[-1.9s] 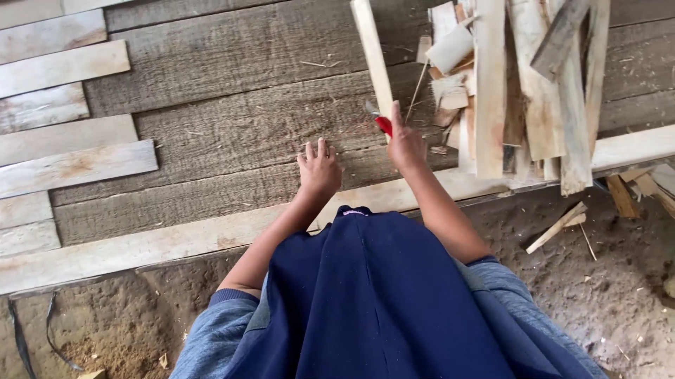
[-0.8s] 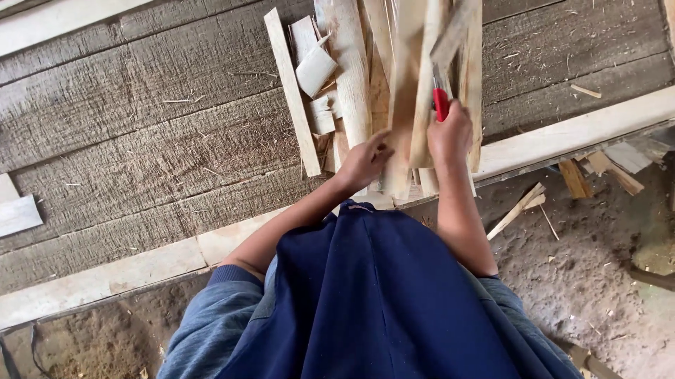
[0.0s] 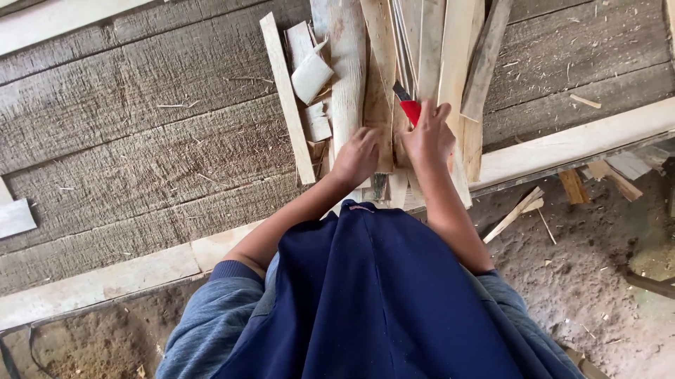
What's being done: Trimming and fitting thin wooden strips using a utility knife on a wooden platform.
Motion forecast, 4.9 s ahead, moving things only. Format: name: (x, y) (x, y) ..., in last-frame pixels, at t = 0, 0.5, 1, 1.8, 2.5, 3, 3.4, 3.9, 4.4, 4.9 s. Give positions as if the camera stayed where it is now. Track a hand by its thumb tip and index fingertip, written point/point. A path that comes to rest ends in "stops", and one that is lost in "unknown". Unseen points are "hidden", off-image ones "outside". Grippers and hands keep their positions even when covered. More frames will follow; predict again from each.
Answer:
red utility knife: (409, 108) (422, 110) (434, 103) (344, 128) (281, 151) (375, 155) (392, 148) (383, 135) (384, 119) (387, 113)
orange-stained strip with a dark knot: hidden (394, 63) (385, 75) (303, 98) (249, 104) (372, 103) (493, 80) stops
long pale wooden strip: hidden hidden hidden hidden hidden hidden (348, 81) (334, 103) (296, 93) (299, 77)
bunch of long pale veneer strips: (438, 63) (442, 56) (455, 52) (409, 102) (409, 102) (409, 102) (424, 107) (420, 97) (420, 87) (407, 61)
left hand: (376, 146)/(384, 130) (386, 138)/(378, 122) (359, 149)/(360, 140) (308, 135)/(299, 120) (244, 121)/(252, 111) (339, 142)/(356, 136) (365, 147)/(359, 136) (345, 142)/(346, 139) (298, 114)/(296, 105) (345, 128)/(343, 98)
right hand: (409, 125)/(425, 110) (424, 125)/(434, 110) (436, 120)/(445, 104) (329, 150)/(342, 146) (271, 176)/(295, 128) (364, 169)/(386, 146) (385, 156)/(404, 143) (383, 147)/(395, 133) (377, 129)/(392, 120) (387, 128)/(396, 113)

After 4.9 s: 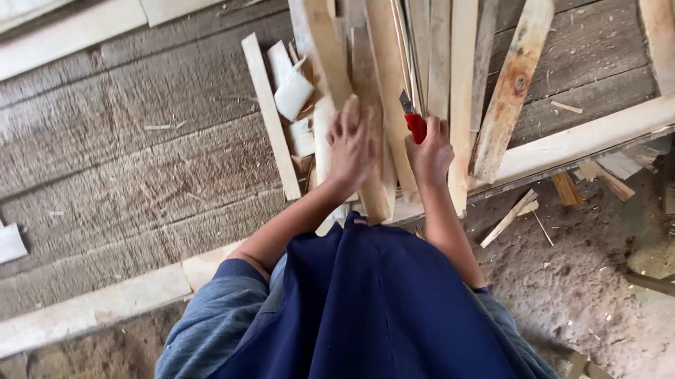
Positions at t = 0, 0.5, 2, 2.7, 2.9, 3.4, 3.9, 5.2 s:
red utility knife: (415, 124) (411, 147) (272, 184) (307, 151) (314, 154) (311, 176) (304, 212) (312, 193)
narrow straight wooden slat: (270, 117) (270, 117) (270, 117) (270, 117) (271, 113) (259, 144) (263, 175) (251, 172)
long pale wooden strip: (340, 89) (318, 122) stops
wide veneer strip with a rough dark edge: (388, 79) (381, 83) (84, 221) (111, 227) (106, 226) (140, 228) (153, 252) (136, 258)
bunch of long pale veneer strips: (441, 74) (430, 88) stops
left hand: (374, 139)/(373, 110) (384, 146)/(380, 142) (226, 189)/(227, 186) (219, 188)/(222, 192) (218, 190)/(221, 192) (219, 193)/(223, 198) (266, 198)/(263, 192) (287, 207)/(273, 175)
right hand: (415, 139)/(424, 124) (409, 157)/(422, 146) (279, 195)/(271, 168) (307, 162)/(311, 151) (317, 165)/(321, 147) (299, 186)/(305, 173) (306, 219)/(305, 193) (300, 198)/(312, 188)

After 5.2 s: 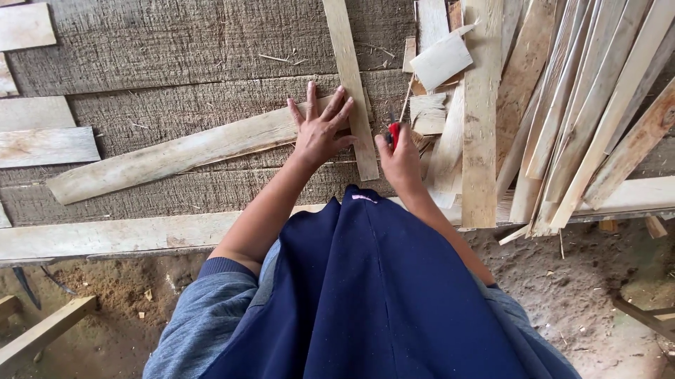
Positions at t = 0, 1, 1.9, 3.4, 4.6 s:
red utility knife: (392, 133) (369, 108) (380, 128) (383, 133) (376, 137)
narrow straight wooden slat: (350, 86) (348, 82) (345, 84) (347, 86) (345, 70)
right hand: (379, 134)/(391, 127) (364, 119)/(379, 105) (375, 137)/(388, 130) (374, 142)/(390, 133) (360, 156)/(380, 138)

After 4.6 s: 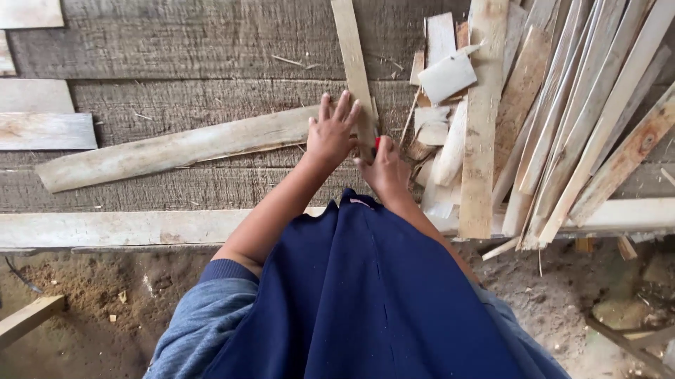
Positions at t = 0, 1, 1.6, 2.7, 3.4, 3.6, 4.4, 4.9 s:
red utility knife: (377, 143) (421, 131) (342, 144) (334, 153) (336, 112) (330, 111) (334, 139) (323, 105)
narrow straight wooden slat: (355, 76) (416, 72) (308, 85) (309, 93) (312, 102) stops
wide veneer strip with a rough dark edge: (206, 142) (280, 112) (303, 95) (312, 100) (314, 106) stops
left hand: (356, 143)/(357, 104) (270, 136)/(274, 92) (282, 115)/(288, 78) (321, 125)/(311, 91) (321, 135)/(311, 96) stops
right hand: (360, 161)/(380, 145) (398, 140)/(423, 125) (331, 159)/(344, 127) (324, 167)/(339, 131) (326, 119)/(340, 104) (319, 120)/(334, 105) (327, 152)/(344, 137) (317, 116)/(333, 103)

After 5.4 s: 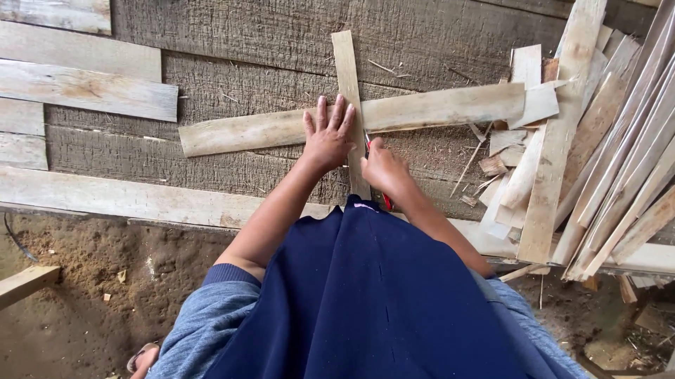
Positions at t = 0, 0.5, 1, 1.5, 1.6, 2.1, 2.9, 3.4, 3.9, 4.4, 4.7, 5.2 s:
red utility knife: (368, 148) (376, 138) (367, 125) (371, 160) (375, 165) (436, 116) (412, 129) (426, 122) (415, 133) (410, 150) (366, 157) (359, 160)
narrow straight wooden slat: (351, 114) (353, 117) (351, 113) (352, 117) (352, 118) (353, 107) (415, 88) (428, 84) (410, 93) (408, 104) (355, 118) (348, 118)
wide veneer strip with a rough dark edge: (351, 119) (354, 123) (353, 121) (353, 119) (353, 119) (271, 119) (297, 117) (323, 94) (322, 103) (306, 118) (310, 122) (307, 124)
short veneer strip with a splintered edge: hidden hidden hidden hidden hidden (441, 89) (451, 64) stops
left hand: (353, 146)/(350, 107) (354, 150)/(351, 112) (354, 149)/(351, 110) (354, 147)/(351, 108) (354, 147)/(350, 108) (356, 138)/(358, 109) (341, 91)/(348, 89) (276, 100)/(265, 94) (350, 127)/(342, 94) (342, 130)/(341, 93) (340, 135)/(331, 99) (354, 139)/(340, 99)
right hand: (364, 157)/(378, 146) (369, 146)/(387, 135) (361, 135)/(376, 128) (364, 172)/(379, 161) (369, 177)/(384, 169) (428, 103)/(457, 101) (391, 137)/(413, 123) (403, 122)/(429, 108) (392, 139)/(417, 129) (389, 159)/(412, 142) (357, 172)/(374, 134) (348, 175)/(367, 136)

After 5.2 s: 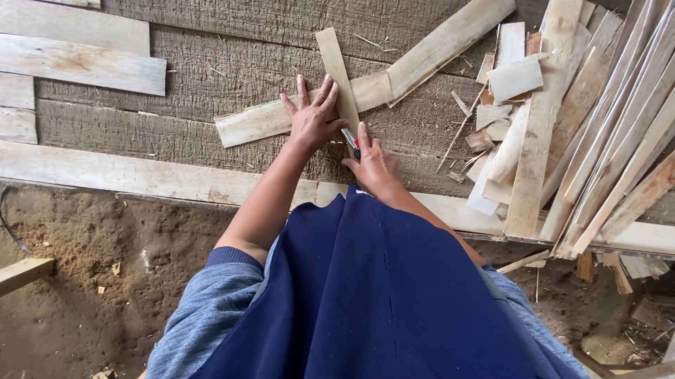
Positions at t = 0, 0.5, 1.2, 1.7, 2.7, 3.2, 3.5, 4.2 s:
red utility knife: (354, 146) (354, 147) (371, 152) (371, 121) (349, 100) (362, 111) (359, 110) (353, 130)
left hand: (349, 125)/(336, 85) (347, 125)/(336, 84) (344, 131)/(333, 88) stops
right hand: (344, 161)/(363, 122) (342, 162)/(362, 121) (358, 152)/(368, 144) (361, 120)/(371, 112) (340, 109)/(354, 99) (356, 118)/(362, 100) (358, 116)/(361, 98) (329, 149)/(357, 121)

